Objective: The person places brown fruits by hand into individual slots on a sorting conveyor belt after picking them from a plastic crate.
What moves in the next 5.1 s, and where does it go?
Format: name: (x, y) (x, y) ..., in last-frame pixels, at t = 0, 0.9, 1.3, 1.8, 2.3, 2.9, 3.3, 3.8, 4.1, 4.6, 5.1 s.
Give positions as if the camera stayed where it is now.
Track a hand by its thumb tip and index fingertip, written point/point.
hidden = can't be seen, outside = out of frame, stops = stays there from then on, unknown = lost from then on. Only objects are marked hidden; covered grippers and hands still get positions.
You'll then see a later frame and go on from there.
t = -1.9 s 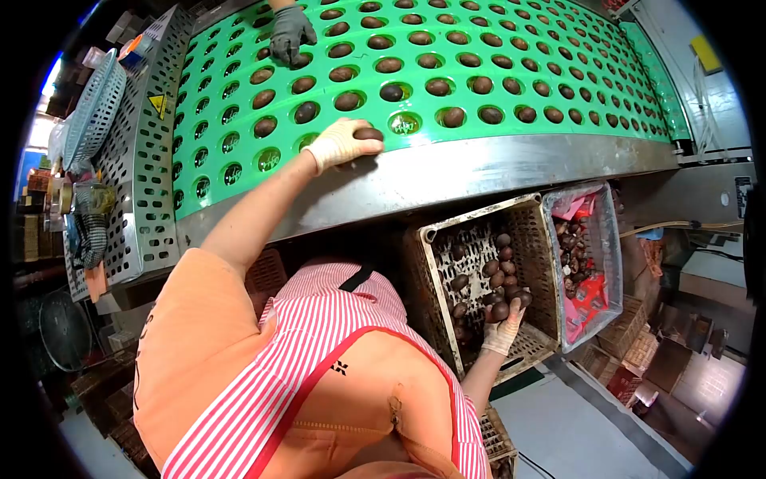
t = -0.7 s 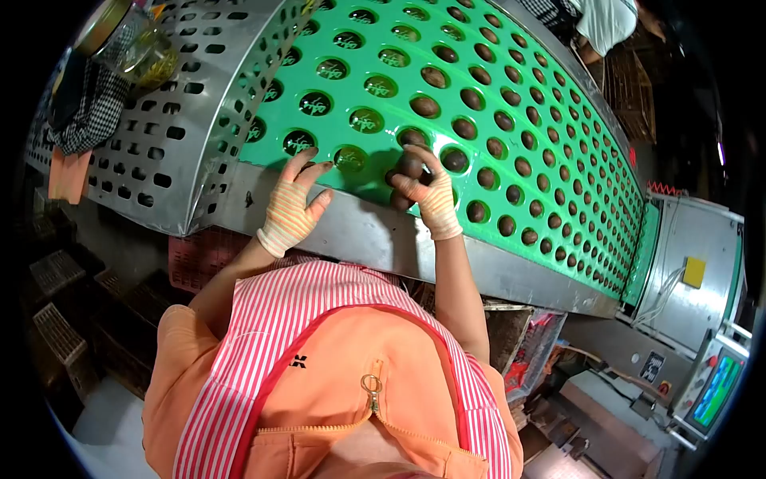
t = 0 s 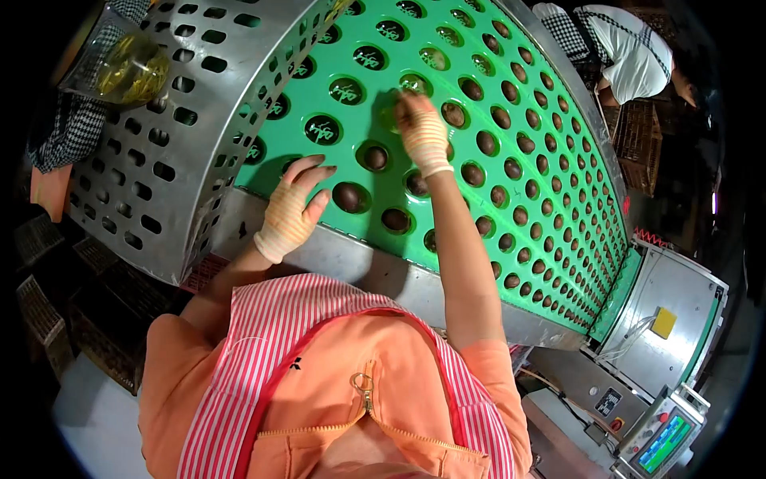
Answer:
handful of brown fruits: hidden hidden hidden hidden (429, 353) (468, 380) (469, 340) (320, 143) (344, 84) hidden hidden
handful of brown fruits: hidden hidden hidden (424, 385) (420, 371) (425, 355) (429, 347) (458, 352) (497, 359) (402, 79) hidden
left hand: (329, 193)/(331, 168) (388, 173)/(408, 157) (470, 267)/(476, 250) (476, 370)/(494, 369) (414, 354)/(425, 355) (472, 389)/(468, 379) (473, 352)/(475, 334) (321, 170)/(320, 134) (350, 94)/(346, 71) (320, 189)/(317, 152) (314, 203)/(314, 168)
right hand: (401, 109)/(403, 90) (459, 330)/(466, 325) (428, 363)/(435, 359) (424, 385)/(426, 391) (418, 367)/(422, 369) (418, 353)/(434, 352) (424, 346)/(434, 346) (457, 350)/(462, 353) (489, 351)/(503, 350) (381, 101)/(402, 68) (394, 39)/(387, 3)

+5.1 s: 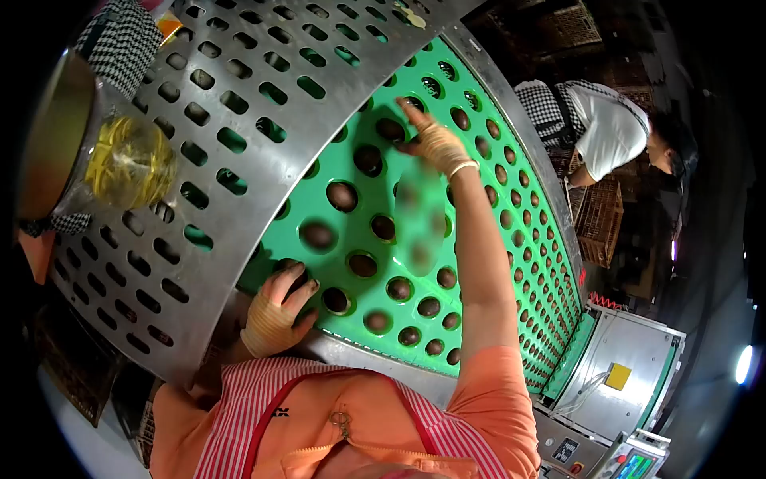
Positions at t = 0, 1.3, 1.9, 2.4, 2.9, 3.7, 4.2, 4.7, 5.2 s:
handful of brown fruits: hidden hidden (385, 444) (384, 443) (385, 439) (380, 427) stops
handful of brown fruits: hidden hidden hidden (412, 413) (407, 409) (403, 397) (400, 388) (402, 393) (404, 398)
left hand: (310, 313)/(315, 285) (407, 372)/(419, 362) (419, 447)/(431, 443) (398, 418)/(407, 419) (391, 416)/(402, 417) (381, 406)/(381, 400) (383, 400)/(389, 390) (384, 392)/(389, 387) (388, 410)/(397, 402)
right hand: (398, 146)/(399, 104) (435, 412)/(453, 409) (384, 442)/(391, 449) (384, 438)/(390, 446) (385, 436)/(388, 441) (376, 429)/(387, 426) stops

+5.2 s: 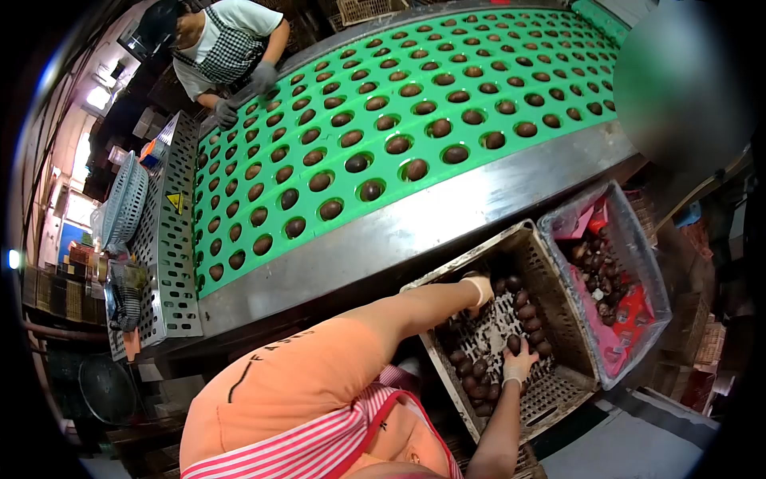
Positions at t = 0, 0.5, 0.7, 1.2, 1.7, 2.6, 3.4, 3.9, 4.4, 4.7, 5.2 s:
handful of brown fruits: (516, 345) (502, 312) (447, 268) (335, 196) (314, 170) (325, 178) hidden hidden hidden hidden hidden
handful of brown fruits: (481, 287) (391, 298) (276, 257) (217, 254) (279, 206) (290, 171) hidden hidden hidden hidden hidden
handful of brown fruits: hidden hidden hidden hidden hidden hidden (521, 310) (521, 310) (517, 310) (509, 301) (508, 298)
left hand: (471, 318)/(487, 300) (388, 300)/(418, 290) (265, 263)/(290, 252) (222, 259)/(220, 247) (279, 227)/(282, 209) (291, 172)/(289, 163) (352, 143)/(344, 134) (429, 184)/(432, 165) (511, 269)/(493, 268) (515, 270)/(505, 272) (530, 293)/(524, 290)
right hand: (512, 346)/(531, 341) (527, 309)/(520, 284) (456, 264)/(462, 239) (326, 207)/(335, 180) (322, 176)/(309, 170) (318, 173)/(332, 165) (349, 168)/(350, 162) (547, 344)/(553, 344) (544, 325)/(533, 328) (539, 307)/(520, 305) (529, 293)/(517, 289)

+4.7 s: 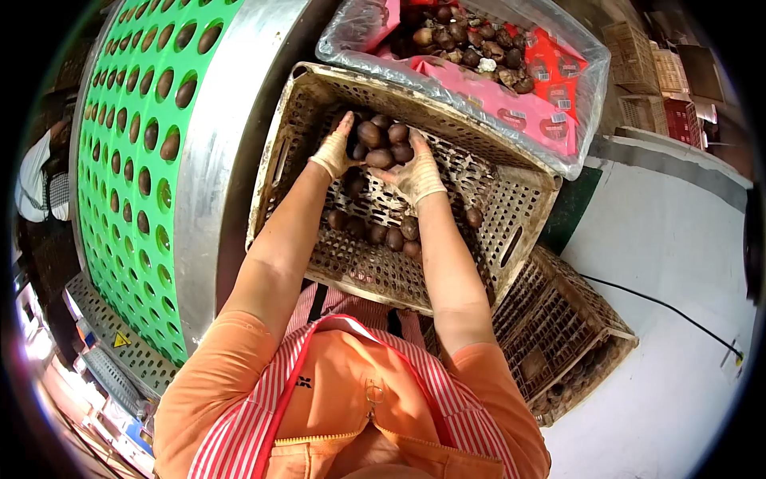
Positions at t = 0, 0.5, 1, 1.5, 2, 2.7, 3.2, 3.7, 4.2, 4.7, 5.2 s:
handful of brown fruits: (381, 141) (372, 142) (332, 206) (138, 304) hidden hidden hidden hidden hidden hidden hidden
left hand: (352, 109)/(356, 115) (382, 124)/(383, 120) (322, 222)/(319, 169) (139, 309)/(127, 289) (132, 288)/(127, 280) (120, 268)/(111, 256) (156, 262)/(142, 245) (163, 239)/(169, 214) (337, 203)/(331, 187) (366, 198)/(367, 195) (381, 200)/(380, 210)
right hand: (414, 126)/(398, 135) (390, 119)/(376, 124) (345, 185)/(341, 175) (114, 307)/(125, 291) (120, 257)/(105, 248) (115, 234)/(110, 225) (156, 240)/(157, 228) (453, 214)/(472, 208) (427, 232)/(450, 219) (422, 214)/(435, 213) (400, 201)/(391, 213)

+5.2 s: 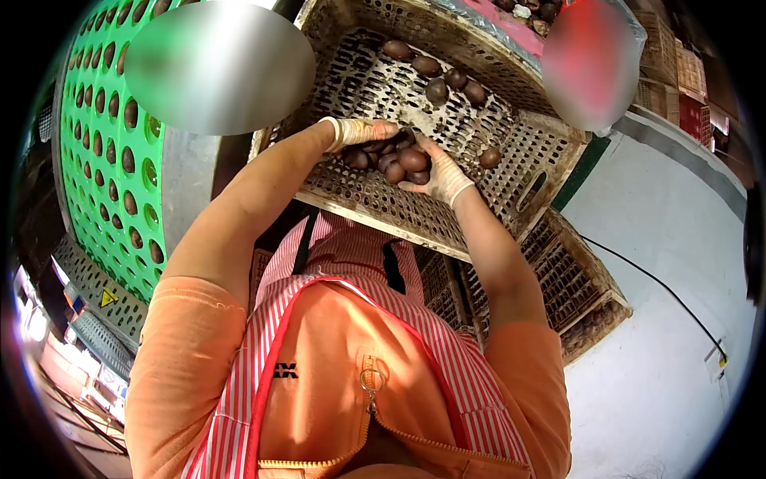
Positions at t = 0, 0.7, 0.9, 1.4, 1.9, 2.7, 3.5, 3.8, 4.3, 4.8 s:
handful of brown fruits: (394, 158) (380, 144) (384, 119) (127, 216) (144, 305) hidden hidden hidden hidden hidden
left hand: (400, 129)/(394, 141) (391, 157)/(377, 116) (387, 146)/(372, 85) (158, 227)/(114, 146) (147, 302)/(136, 297) (159, 286)/(152, 279) (116, 272)/(105, 263) (130, 277)/(113, 262) (128, 248)/(116, 240) (120, 271)/(120, 265)
right hand: (418, 133)/(405, 145) (397, 121)/(383, 127) (397, 104)/(389, 98) (104, 231)/(117, 152) (137, 312)/(131, 282) (112, 256)/(107, 246) (104, 251)/(106, 234) (129, 262)/(136, 245) (144, 209)/(122, 196) (161, 208)/(142, 204)

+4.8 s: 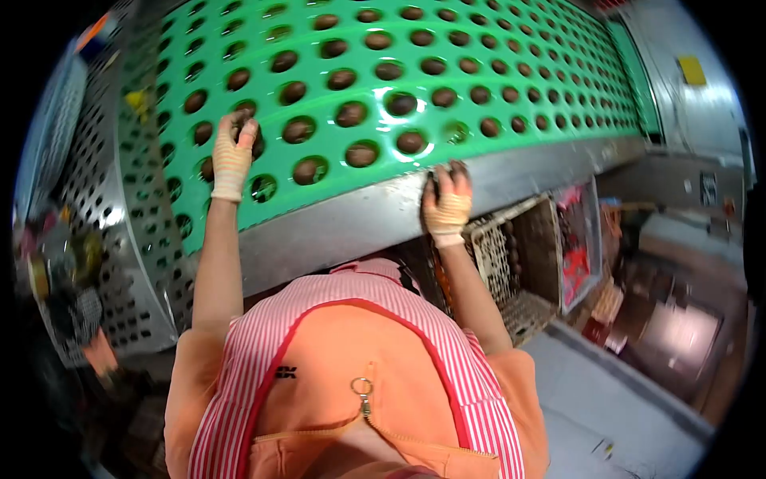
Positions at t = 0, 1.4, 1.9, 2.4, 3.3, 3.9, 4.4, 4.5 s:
handful of brown fruits: hidden (515, 260) (501, 245) (405, 213) hidden hidden hidden hidden
left hand: (256, 123)/(248, 115) (425, 219)/(434, 194) (383, 184)/(376, 163) (407, 239)/(405, 193) (227, 69)/(236, 46) (346, 122)/(341, 90) (509, 229)/(521, 216) (530, 243)/(537, 231)
right hand: (432, 182)/(440, 166) (514, 258)/(522, 265) (492, 257)/(496, 250) (397, 213)/(397, 192) (352, 160)/(347, 142) (541, 322)/(540, 324) (497, 299)/(502, 297) (493, 303)/(498, 297)

